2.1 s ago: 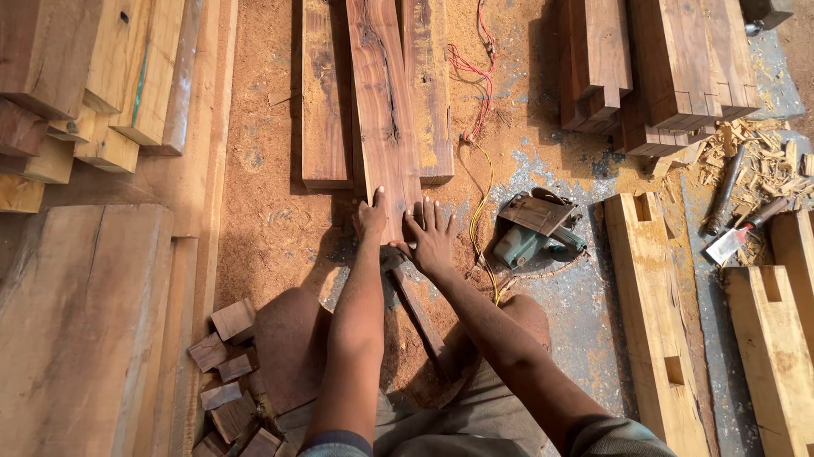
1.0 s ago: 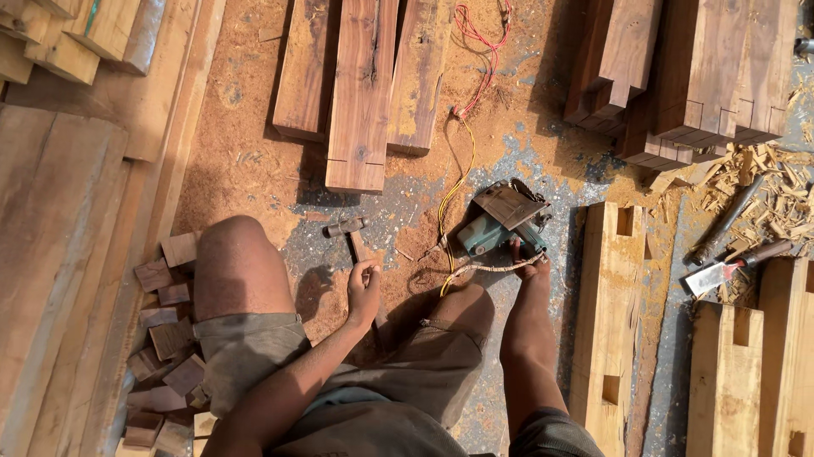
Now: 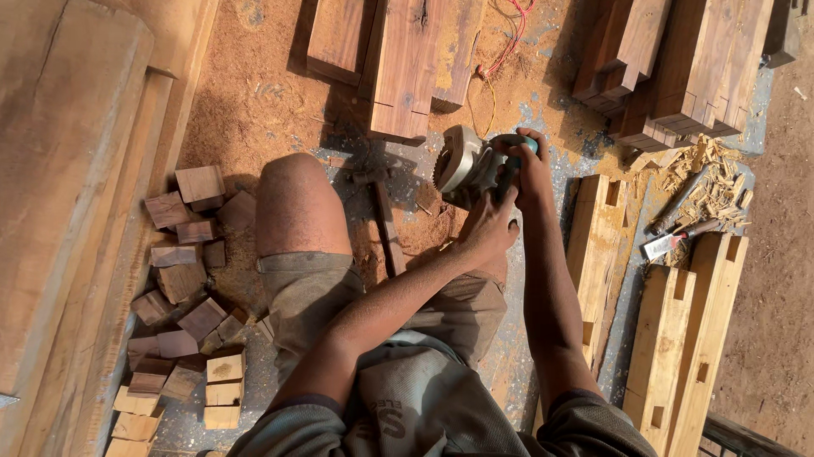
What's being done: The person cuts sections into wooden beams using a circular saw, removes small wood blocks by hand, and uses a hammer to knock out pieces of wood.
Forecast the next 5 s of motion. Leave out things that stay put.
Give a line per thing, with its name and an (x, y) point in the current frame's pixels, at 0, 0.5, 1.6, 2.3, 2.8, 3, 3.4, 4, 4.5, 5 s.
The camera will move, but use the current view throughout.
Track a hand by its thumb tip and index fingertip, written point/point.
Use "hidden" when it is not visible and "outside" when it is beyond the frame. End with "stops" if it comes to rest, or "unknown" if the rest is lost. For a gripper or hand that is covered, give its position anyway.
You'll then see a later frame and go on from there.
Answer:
teal circular saw: (476, 166) (452, 142) (450, 144) (446, 148) (442, 154) (439, 156) (441, 151) (443, 143) (443, 140) (444, 134)
left hand: (513, 224)/(517, 178) (502, 173)/(481, 138) (483, 179)/(475, 145) (483, 191)/(463, 149) (477, 203)/(461, 162) (474, 205)/(459, 165) (478, 204)/(465, 164) (478, 192)/(464, 153) (479, 190)/(465, 150) (481, 187)/(466, 145)
right hand: (514, 149)/(521, 131) (483, 107)/(487, 97) (479, 120)/(483, 109) (474, 134)/(479, 125) (466, 150)/(472, 141) (461, 156)/(468, 146) (466, 156)/(472, 144) (469, 144)/(475, 131) stops

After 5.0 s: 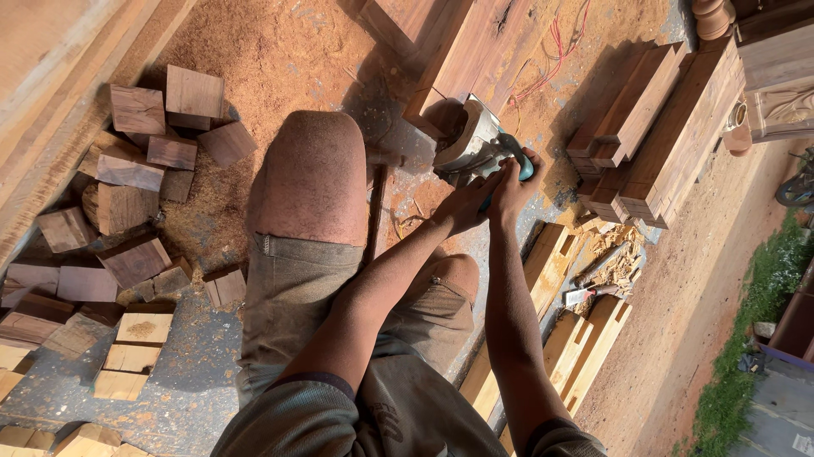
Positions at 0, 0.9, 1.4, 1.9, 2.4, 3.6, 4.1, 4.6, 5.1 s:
teal circular saw: (476, 142) (501, 128) (476, 129) (479, 122) (481, 121) (472, 130) (464, 135) stops
left hand: (495, 208)/(501, 165) (546, 161)/(541, 142) (520, 172)/(518, 146) (529, 170)/(525, 125) (527, 168)/(520, 148) (503, 187)/(499, 136) (494, 195)/(492, 148) (480, 203)/(481, 155) (486, 203)/(486, 152)
right hand: (514, 161)/(524, 152) (559, 104)/(562, 100) (538, 112)/(542, 104) (538, 108)/(544, 100) (539, 107)/(544, 99) (517, 129)/(525, 119) (507, 141)/(516, 132) (495, 151)/(506, 142) (498, 149)/(509, 139)

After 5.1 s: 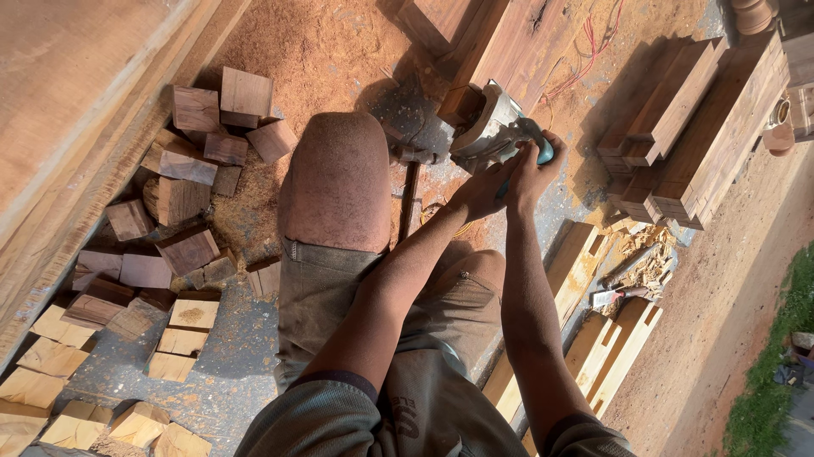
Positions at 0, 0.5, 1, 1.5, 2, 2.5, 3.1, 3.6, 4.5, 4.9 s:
teal circular saw: (493, 129) (518, 108) (540, 94) (550, 169) (535, 202) (551, 212) stops
wooden-handled hammer: (410, 196) (410, 196) (410, 196) (410, 196) (410, 196) (410, 196) (439, 220) (480, 178) (506, 212) (467, 209)
small reddish wood offcut block: hidden hidden hidden (457, 101) (457, 101) (457, 101) (457, 101) (439, 96) (375, 97) (375, 97)
small reddish wood offcut block: hidden hidden hidden (487, 124) (487, 124) (487, 124) (487, 124) (487, 124) (485, 161) (490, 169)
left hand: (518, 198)/(520, 146) (571, 149)/(565, 117) (510, 180)/(502, 137) (220, 214)/(202, 188) (251, 173)/(240, 151) (197, 78)/(108, 0) (208, 94)/outside (207, 93)/outside (208, 97)/outside (204, 96)/outside
right hand: (533, 143)/(544, 133) (582, 81)/(586, 78) (603, 67)/(586, 75) (596, 184)/(590, 174) (570, 228)/(568, 221) (483, 214)/(485, 213) (401, 212)/(395, 217) (431, 179)/(445, 176) (452, 200)/(457, 200) (432, 207)/(445, 204)

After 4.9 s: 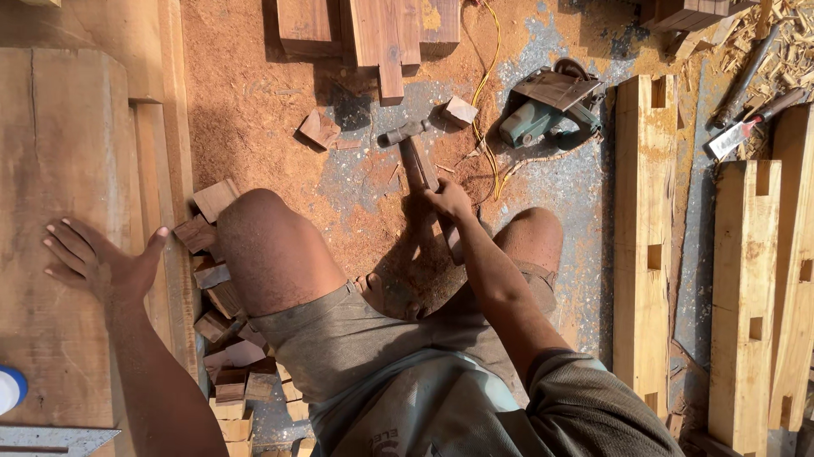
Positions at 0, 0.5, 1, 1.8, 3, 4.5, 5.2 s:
wooden-handled hammer: (424, 178) (393, 164) (393, 164) (393, 164) (393, 164) (393, 164) hidden
dark reddish beam with a black crack: (385, 38) (385, 38) (385, 38) outside outside hidden hidden
small reddish wood offcut block: (459, 112) (447, 120) (253, 217) (253, 217) (253, 217) hidden hidden
right hand: (427, 183)/(441, 172) (444, 129)/(455, 120) (314, 148)/(323, 114) (371, 95)/(397, 86) (377, 137)/(388, 137) outside outside

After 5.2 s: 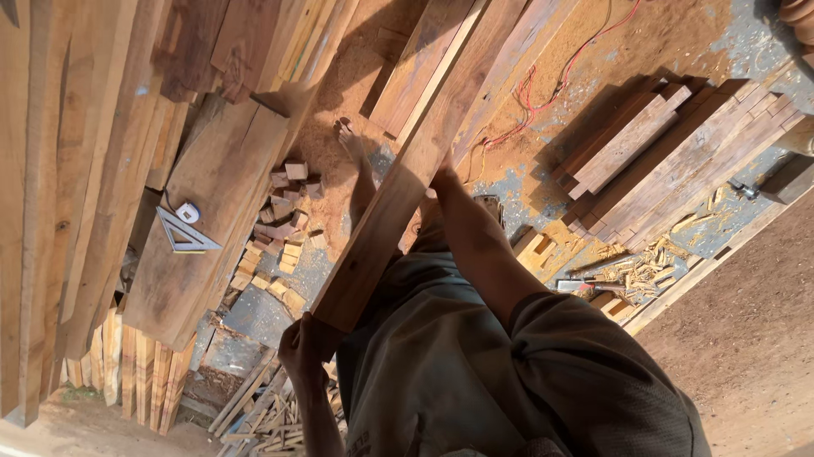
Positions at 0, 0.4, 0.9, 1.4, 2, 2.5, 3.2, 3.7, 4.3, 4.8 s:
dark reddish beam with a black crack: (426, 146) (363, 108) (304, 86) (340, 46) outside outside outside outside stops
left hand: (304, 318)/(308, 320) (238, 268)/(250, 275) (157, 261)/(172, 254) unknown
right hand: (433, 123)/(416, 122) (365, 50)/(339, 47) outside outside outside outside outside (374, 143)/(385, 142) (483, 203)/(481, 199) (492, 247)/(491, 242)

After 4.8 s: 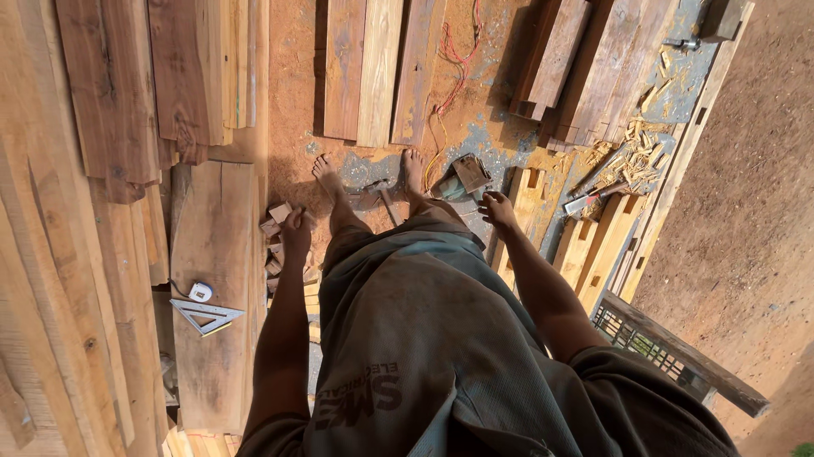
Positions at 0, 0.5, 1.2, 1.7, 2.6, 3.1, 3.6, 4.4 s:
plain reddish-brown beam: (345, 67) (345, 67) (345, 67) (345, 67) (346, 131) (354, 103) (366, 93) (359, 105)
left hand: (307, 207)/(300, 201) (319, 207)/(319, 204) (397, 227)/(399, 231) (360, 154)/(346, 153) (316, 149)/(325, 160) (319, 146)/(327, 154) (343, 170)/(359, 160) (347, 232)/(359, 222)
right hand: (479, 187)/(478, 186) (433, 184)/(431, 183) (431, 143)/(428, 153) (434, 128)/(433, 137) (375, 147)/(370, 152) (362, 120)/(368, 125) (380, 133)/(381, 136) (341, 56)/(331, 48)

